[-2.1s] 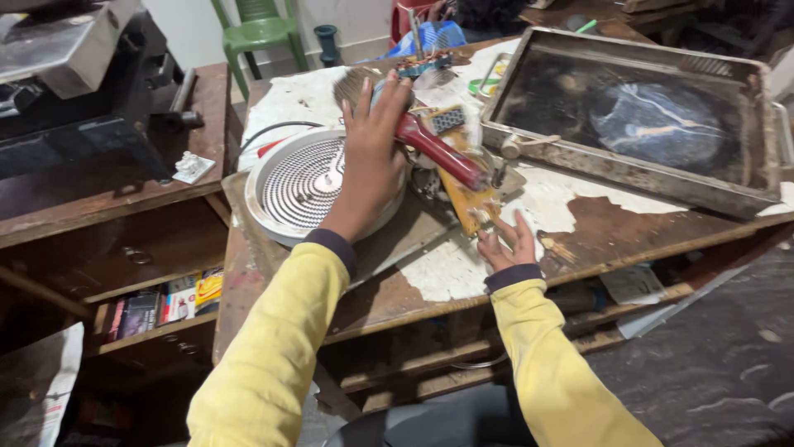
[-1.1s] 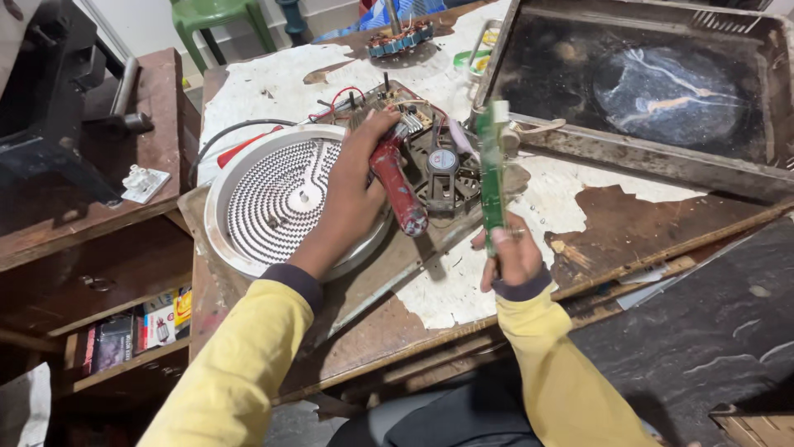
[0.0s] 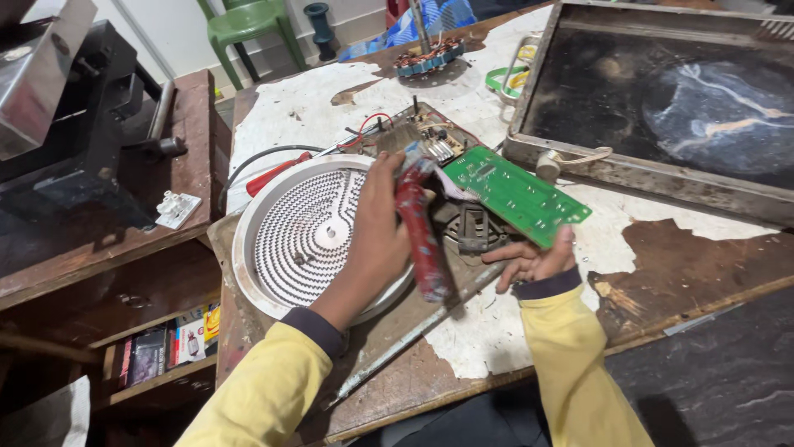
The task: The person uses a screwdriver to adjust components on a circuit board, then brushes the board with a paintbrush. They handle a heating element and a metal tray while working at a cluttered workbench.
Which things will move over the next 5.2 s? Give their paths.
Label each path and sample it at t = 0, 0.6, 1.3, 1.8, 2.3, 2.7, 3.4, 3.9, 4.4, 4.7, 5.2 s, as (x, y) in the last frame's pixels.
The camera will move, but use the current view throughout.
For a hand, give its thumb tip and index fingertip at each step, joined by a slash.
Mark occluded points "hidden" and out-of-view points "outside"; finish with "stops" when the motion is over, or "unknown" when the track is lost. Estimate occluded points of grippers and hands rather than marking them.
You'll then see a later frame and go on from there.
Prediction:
red-handled paintbrush: (411, 201) (382, 178) (384, 176) (433, 165) (455, 176) (431, 167) (355, 179) (357, 169) (319, 141) (311, 150) (323, 151)
yellow and green display circuit board: (515, 196) (520, 188) (501, 179) (522, 177) (486, 159) (505, 173) (521, 165) (516, 171) (498, 172) (478, 217) (481, 208)
left hand: (430, 196)/(398, 153) (402, 171)/(383, 156) (408, 172)/(388, 145) (471, 184)/(453, 156) (497, 192)/(483, 172) (447, 172)/(408, 118) (401, 169)/(368, 148) (412, 169)/(394, 147) (369, 134)/(323, 115) (354, 141)/(322, 131) (372, 145)/(365, 147)
right hand: (573, 217)/(505, 219) (565, 219)/(543, 222) (532, 227)/(523, 212) (530, 227)/(529, 204) (525, 237)/(520, 208) (524, 226)/(530, 198) (538, 220)/(551, 186) (531, 224)/(537, 193) (531, 222)/(532, 196) (528, 238)/(527, 218) (534, 225)/(545, 203)

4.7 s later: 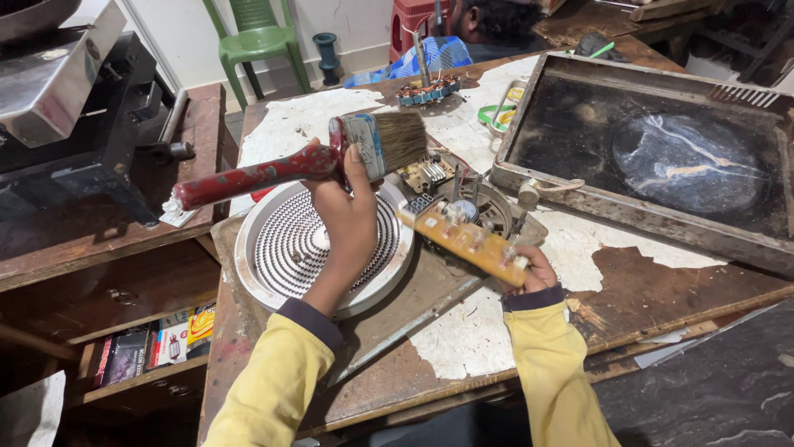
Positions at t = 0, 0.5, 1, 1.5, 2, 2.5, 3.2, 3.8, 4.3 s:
red-handled paintbrush: (316, 163) (328, 164) (323, 165) (308, 173) (407, 199) (441, 219) (473, 226) (353, 188) (331, 162)
yellow and green display circuit board: (464, 240) (467, 230) (464, 225) (497, 202) (498, 212) (494, 208) (490, 204) stops
left hand: (356, 157)/(328, 146) (372, 162)/(365, 164) (372, 165)/(333, 142) (357, 171)/(305, 139) (447, 208)/(408, 152) (457, 242)/(450, 202) (494, 243)/(475, 177) (399, 188)/(350, 149) (381, 164)/(331, 136)
right hand: (510, 263)/(510, 244) (514, 249)/(525, 230) (507, 263)/(545, 219) (513, 256)/(528, 223) (516, 256)/(527, 222) (518, 256)/(527, 218) (517, 255)/(527, 216) (513, 257)/(527, 223) (511, 261)/(528, 227)

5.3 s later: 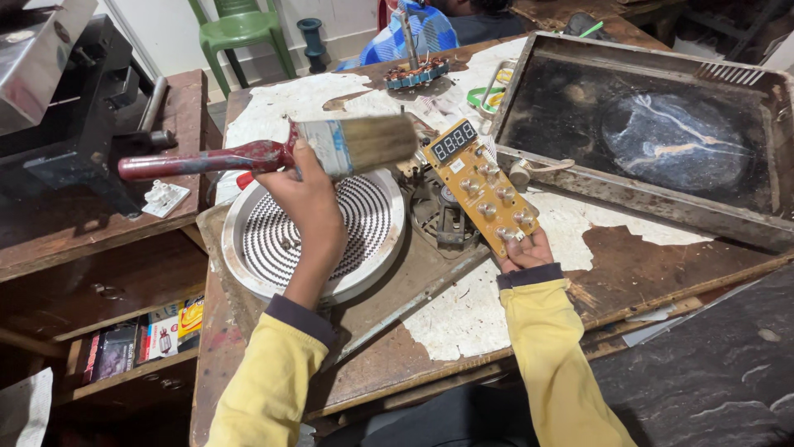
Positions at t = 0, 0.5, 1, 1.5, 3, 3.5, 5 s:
red-handled paintbrush: (273, 154) (279, 152) (324, 140) (304, 142) (359, 116) (356, 122) (311, 129)
left hand: (300, 140)/(276, 139) (308, 144)/(279, 139) (369, 147)/(326, 117) (354, 145)/(289, 108) (394, 129)/(335, 104) (416, 146)/(336, 113) (380, 133)/(288, 114)

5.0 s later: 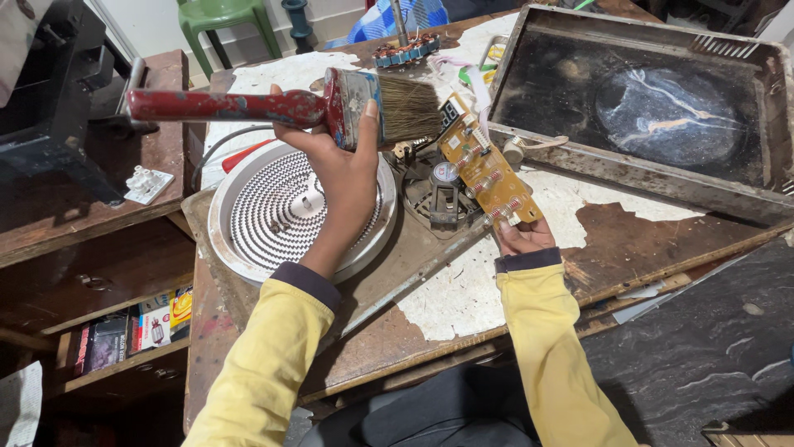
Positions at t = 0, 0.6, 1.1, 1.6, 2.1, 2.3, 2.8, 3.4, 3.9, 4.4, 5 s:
red-handled paintbrush: (298, 108) (285, 111) (299, 108) (314, 105) (332, 113) (335, 115) (334, 115) (377, 111) (371, 124) (358, 119) (323, 114)
yellow and green display circuit board: (486, 165) (457, 198) (463, 192) (453, 198) (459, 196) (462, 193) (478, 175) (483, 188) (479, 181) stops
left hand: (369, 111)/(272, 92) (359, 107)/(258, 104) (374, 113)/(280, 98) (388, 118)/(300, 99) (395, 121)/(323, 99) (393, 119)/(325, 102) (395, 117)/(331, 105) (432, 142)/(375, 92) (412, 141)/(359, 93) (408, 131)/(343, 85) (379, 120)/(312, 93)
right hand: (505, 227)/(519, 193) (518, 240)/(514, 204) (517, 227)/(514, 207) (518, 217)/(483, 213) (503, 227)/(488, 204) (506, 225)/(490, 208) (519, 216)/(508, 194) (523, 213)/(511, 190) (517, 216)/(504, 192) stops

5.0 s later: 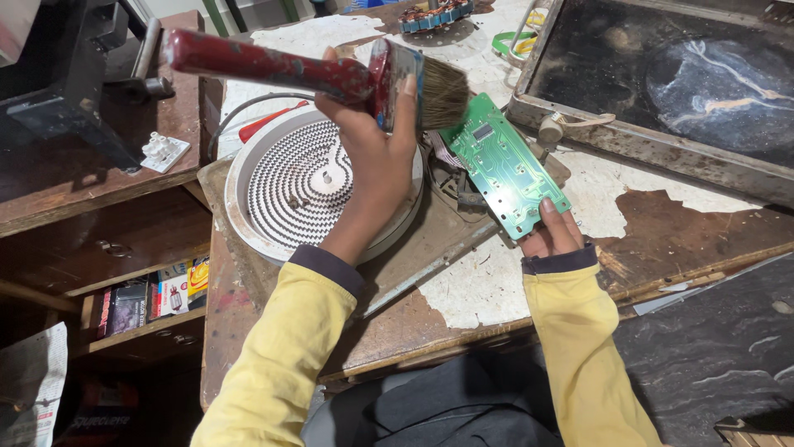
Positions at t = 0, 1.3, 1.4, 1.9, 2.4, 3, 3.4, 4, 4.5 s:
red-handled paintbrush: (347, 81) (379, 83) (375, 82) (329, 88) (339, 78) (402, 89) (364, 100) (343, 82) (358, 95)
yellow and green display circuit board: (502, 164) (515, 163) (517, 165) (532, 159) (547, 156) (527, 168) (518, 161) stops
left hand: (408, 89)/(336, 56) (432, 105)/(362, 61) (430, 101)/(356, 61) (407, 90)/(315, 60) (410, 86)/(326, 52) (450, 116)/(384, 58) (427, 104)/(351, 60) (401, 90)/(326, 54) (425, 99)/(357, 53)
right hand: (546, 200)/(531, 175) (528, 215)/(556, 176) (533, 212)/(559, 177) (553, 202)/(556, 197) (566, 202)/(573, 181) (548, 208)/(555, 177) (545, 209)/(556, 177) (544, 209)/(555, 180) (541, 209)/(557, 184)

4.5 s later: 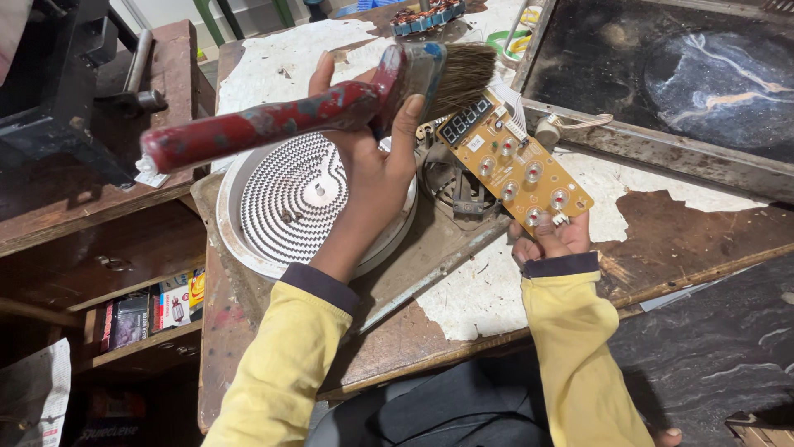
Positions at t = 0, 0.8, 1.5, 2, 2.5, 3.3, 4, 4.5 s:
red-handled paintbrush: (347, 106) (333, 113) (310, 104) (326, 106) (355, 93) (364, 108) (337, 106) (359, 99)
yellow and green display circuit board: (514, 161) (505, 162) (537, 157) (537, 156) (533, 156) (518, 163) (586, 145) (646, 152)
left hand: (416, 106)/(344, 63) (395, 100)/(311, 78) (374, 96)/(305, 78) (383, 100)/(301, 81) (417, 108)/(344, 61) (418, 111)/(340, 72) (385, 105)/(307, 82) (410, 111)/(347, 84)
right hand: (540, 211)/(557, 186) (535, 213)/(551, 187) (559, 211)/(574, 186) (560, 210)/(571, 187) (555, 210)/(562, 184) (545, 209)/(549, 186) (560, 220)/(595, 186) (588, 224)/(614, 191)

